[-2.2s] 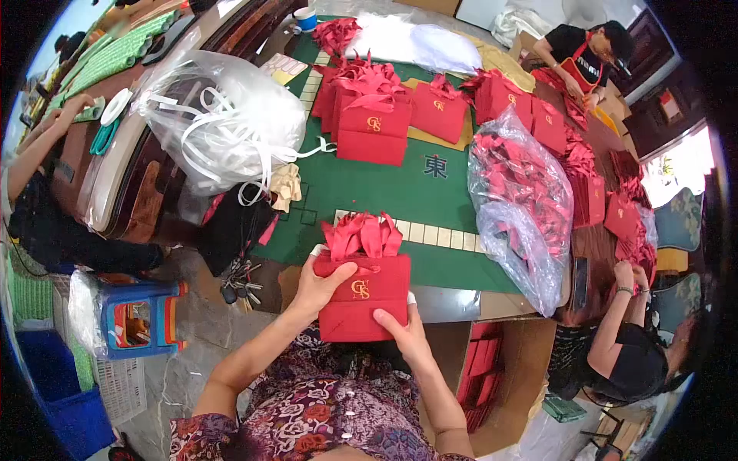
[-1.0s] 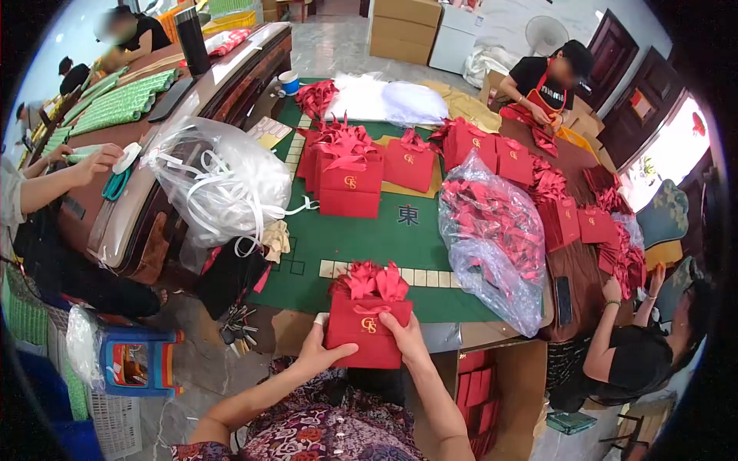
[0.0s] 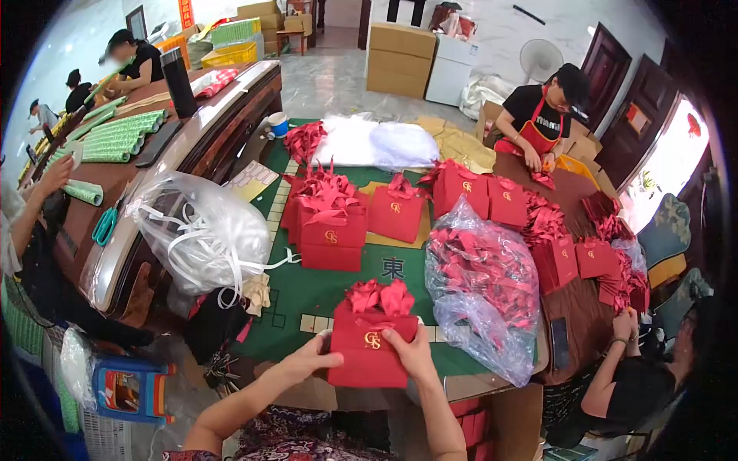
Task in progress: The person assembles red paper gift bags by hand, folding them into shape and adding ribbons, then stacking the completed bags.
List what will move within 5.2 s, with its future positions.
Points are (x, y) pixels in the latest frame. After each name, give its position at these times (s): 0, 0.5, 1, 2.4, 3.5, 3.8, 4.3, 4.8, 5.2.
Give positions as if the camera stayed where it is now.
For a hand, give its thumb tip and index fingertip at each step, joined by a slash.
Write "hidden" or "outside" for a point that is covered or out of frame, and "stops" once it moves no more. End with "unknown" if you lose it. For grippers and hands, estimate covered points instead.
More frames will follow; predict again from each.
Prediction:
stack of red gift bags: (372, 345) (357, 330) (332, 335) (406, 131) (413, 190) stops
thin stack of red gift bags: (394, 214) (394, 214) (394, 212) (392, 319) (392, 321) (391, 323) (330, 354) (327, 361) (320, 354)
left hand: (345, 357)/(344, 332) (339, 345)/(332, 316) (315, 346)/(307, 323) (402, 133)/(400, 130) (408, 192)/(375, 184) (420, 266)/(416, 225) (332, 362)/(320, 315) (327, 366)/(312, 334) (307, 358)/(299, 330)
right hand: (384, 331)/(397, 319) (403, 303)/(403, 296) (399, 221)/(421, 221) (400, 329)/(413, 310) (401, 333)/(413, 312) (402, 333)/(414, 311) (352, 371)/(348, 347) (359, 374)/(370, 354) (353, 364)/(366, 345)

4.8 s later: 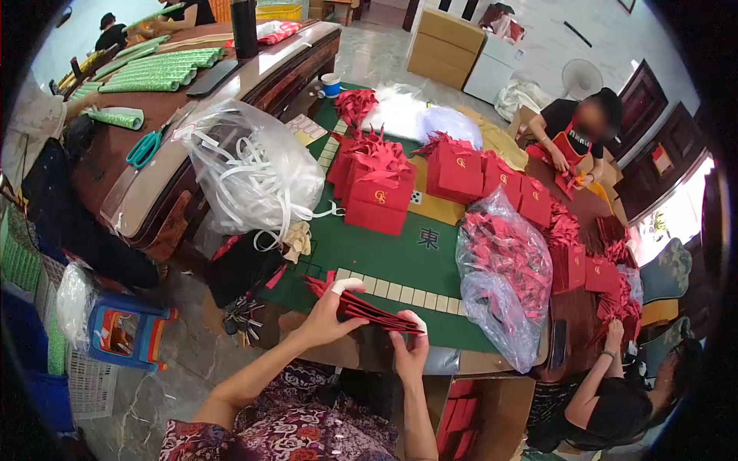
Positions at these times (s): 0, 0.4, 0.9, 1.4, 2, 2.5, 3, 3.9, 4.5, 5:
thin stack of red gift bags: (371, 312) (364, 306) (359, 308) (365, 306) (357, 296) (354, 295) (356, 295) (374, 339) (350, 320) (345, 326)
thick stack of red gift bags: (377, 203) (377, 203) (377, 203) (377, 203) (377, 203) (375, 202) (374, 200) (349, 202) (350, 282) (349, 288)
left hand: (365, 319)/(359, 285) (346, 310)/(345, 280) (337, 290)/(349, 279) (347, 306)/(348, 287) (334, 294)/(335, 280) (335, 292)/(333, 279) (336, 292)/(335, 278) (360, 335)/(365, 324) (343, 326)/(344, 311) (343, 334)/(321, 305)
right hand: (392, 332)/(406, 313) (387, 322)/(401, 305) (382, 338)/(390, 326) (387, 315)/(403, 308) (400, 245)/(418, 233) (379, 201)/(404, 196) (380, 199)/(405, 193) (379, 232)/(371, 205) (377, 310)/(378, 286) (366, 320)/(374, 287)

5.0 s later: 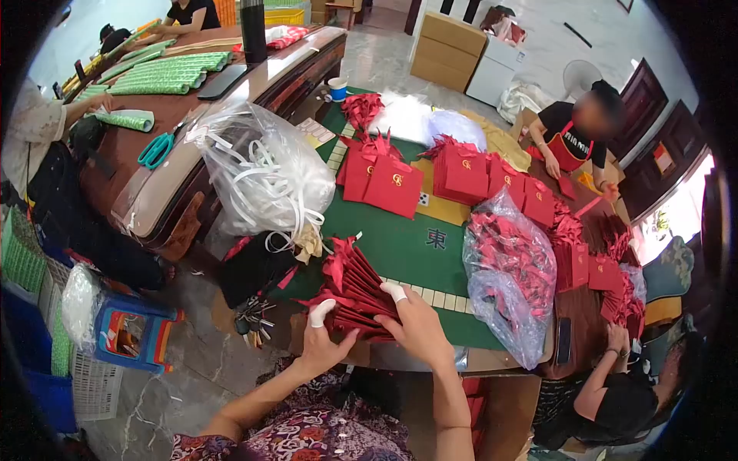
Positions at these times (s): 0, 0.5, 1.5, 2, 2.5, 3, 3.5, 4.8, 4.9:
left hand: (355, 332)/(335, 303) (361, 332)/(353, 289) (356, 336)/(352, 313) (359, 333)/(352, 304) (357, 340)/(342, 312) (360, 335)/(347, 305) (359, 334)/(343, 303) stops
right hand: (379, 317)/(387, 285) (369, 321)/(380, 287) (393, 309)/(392, 289) (385, 318)/(381, 305) (380, 310)/(386, 301) (380, 316)/(385, 307) (384, 313)/(387, 300) (389, 311)/(381, 302) (390, 311)/(384, 300)

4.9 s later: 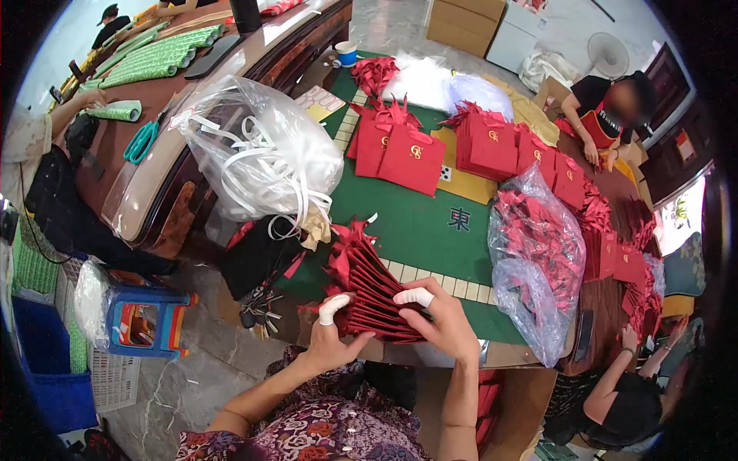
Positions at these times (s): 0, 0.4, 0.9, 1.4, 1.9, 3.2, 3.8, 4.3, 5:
thin stack of red gift bags: (375, 322) (385, 323) (388, 323) (388, 322) (390, 321) stops
thick stack of red gift bags: (372, 286) (379, 287) (380, 287) (381, 286) (388, 281) (387, 292) (392, 294) (392, 296) (394, 301)
left hand: (373, 332)/(348, 298) (373, 333)/(348, 278) (373, 334)/(351, 281) (374, 332)/(357, 285) (375, 334)/(354, 278) (374, 337)/(353, 263) (373, 341)/(357, 253) (370, 336)/(357, 261) (370, 334)/(372, 263)
right hand: (405, 313)/(399, 300) (411, 306)/(409, 290) (416, 311)/(406, 295) (420, 311)/(412, 289) (420, 292)/(418, 279) (432, 301)/(423, 290) (432, 301)/(422, 290) (428, 305)/(418, 295) (431, 320)/(411, 292)

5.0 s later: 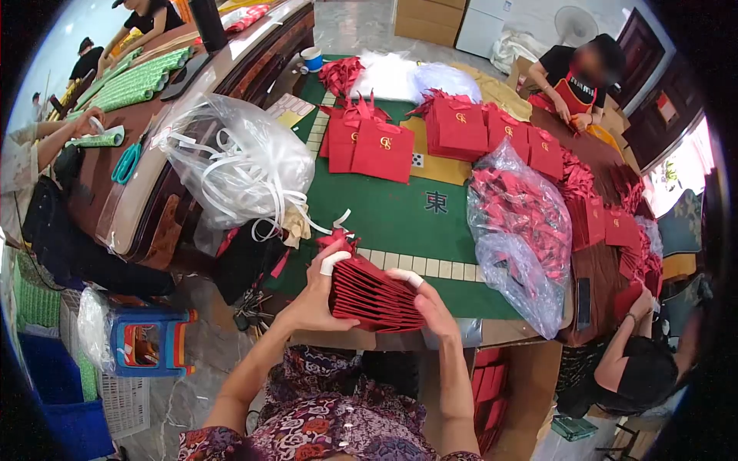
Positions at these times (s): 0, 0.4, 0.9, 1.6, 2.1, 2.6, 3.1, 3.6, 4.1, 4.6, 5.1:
thick stack of red gift bags: (374, 285) (379, 287) (376, 289) (377, 300) (376, 298) (377, 299) (376, 299) (377, 296) stops
left hand: (356, 321)/(347, 250) (359, 324)/(351, 253) (364, 329)/(344, 256) (360, 321)/(353, 280) (357, 325)/(351, 282) (357, 326)/(352, 282) (359, 328)/(353, 284) (357, 326)/(352, 278) (360, 325)/(354, 274) (359, 328)/(354, 280) (359, 329)/(354, 282)
right hand: (411, 298)/(390, 275) (435, 319)/(411, 282) (376, 333)/(410, 286) (373, 332)/(406, 293) (411, 338)/(426, 322) (411, 338)/(424, 324) (413, 336)/(428, 315) (420, 320)/(418, 286) (413, 315)/(423, 282) (416, 186)/(428, 177) (399, 163)/(411, 155)

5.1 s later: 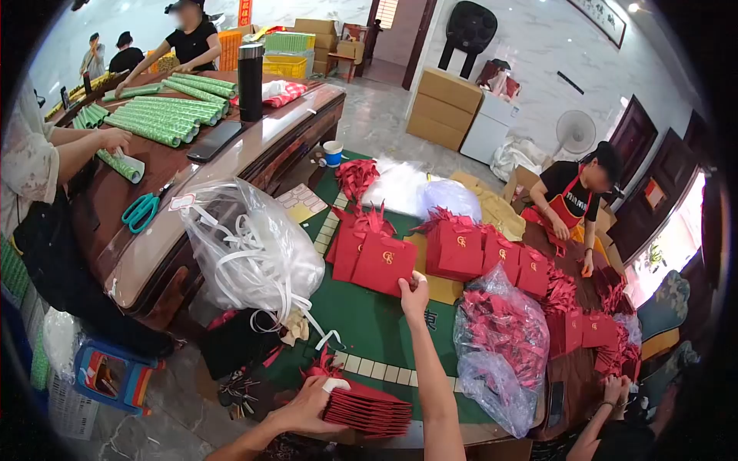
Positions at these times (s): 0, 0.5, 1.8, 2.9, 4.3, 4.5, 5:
few red gift bags: (384, 264) (367, 262) (361, 354) (372, 378) (370, 385) (369, 384) (377, 386)
left hand: (347, 427)/(349, 388) (345, 426)/(350, 387) (347, 426)/(348, 388) (348, 427)/(338, 367) (349, 428)/(334, 360) (349, 426)/(338, 358) (349, 427)/(346, 359)
right hand: (399, 279)/(410, 272) (379, 275)/(395, 272) (386, 357)/(389, 333) (403, 390)/(397, 380) (411, 392)/(377, 381) (411, 395)/(374, 387) (433, 401)/(398, 373)

